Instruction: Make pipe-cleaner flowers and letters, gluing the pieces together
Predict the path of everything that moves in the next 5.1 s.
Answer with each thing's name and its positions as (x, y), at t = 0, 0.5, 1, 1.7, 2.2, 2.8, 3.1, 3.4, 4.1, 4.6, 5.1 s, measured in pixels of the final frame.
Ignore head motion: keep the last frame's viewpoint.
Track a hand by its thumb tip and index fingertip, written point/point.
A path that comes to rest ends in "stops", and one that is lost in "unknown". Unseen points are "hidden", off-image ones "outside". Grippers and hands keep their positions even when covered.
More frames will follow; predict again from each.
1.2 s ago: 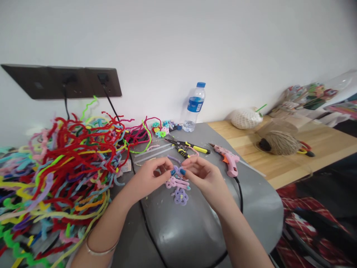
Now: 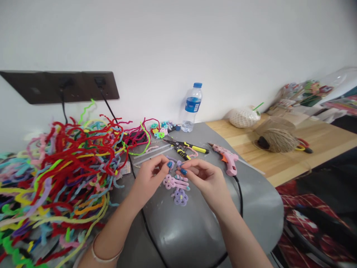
small purple pipe-cleaner piece: (177, 165) (178, 166) (179, 169) (161, 161) (163, 175) (164, 169) (166, 171) (167, 171) (167, 170) (156, 171) (159, 170)
left hand: (169, 164)/(170, 171) (170, 165)/(173, 170) (175, 170)/(177, 171) (162, 158)/(161, 161) (163, 174)/(162, 180) (161, 169)/(162, 173) (164, 171)/(165, 176) (163, 170)/(167, 176) (165, 170)/(166, 174) (153, 187)/(157, 190) (142, 191)/(144, 197)
right hand: (182, 170)/(182, 168) (181, 169)/(181, 162) (178, 172)/(180, 166) (196, 172)/(195, 169) (192, 174)/(193, 174) (168, 170)/(170, 170) (167, 171)/(169, 170) (168, 169)/(169, 169) (168, 170)/(167, 166) (161, 171)/(154, 171) (185, 161)/(179, 159)

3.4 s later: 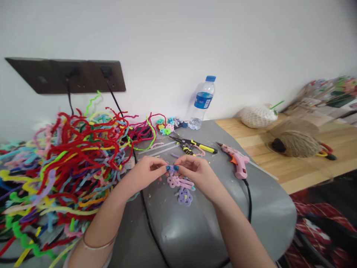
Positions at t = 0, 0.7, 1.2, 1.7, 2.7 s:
small purple pipe-cleaner piece: (172, 169) (172, 168) (161, 168) (164, 167) (164, 167)
left hand: (168, 168)/(172, 174) (170, 168)/(171, 172) (156, 184)/(160, 187) (145, 187)/(147, 193) (135, 190)/(139, 199)
right hand: (174, 167)/(175, 167) (174, 168)/(172, 164) (165, 168)/(159, 168) (192, 160)/(186, 157) (190, 154)/(191, 140)

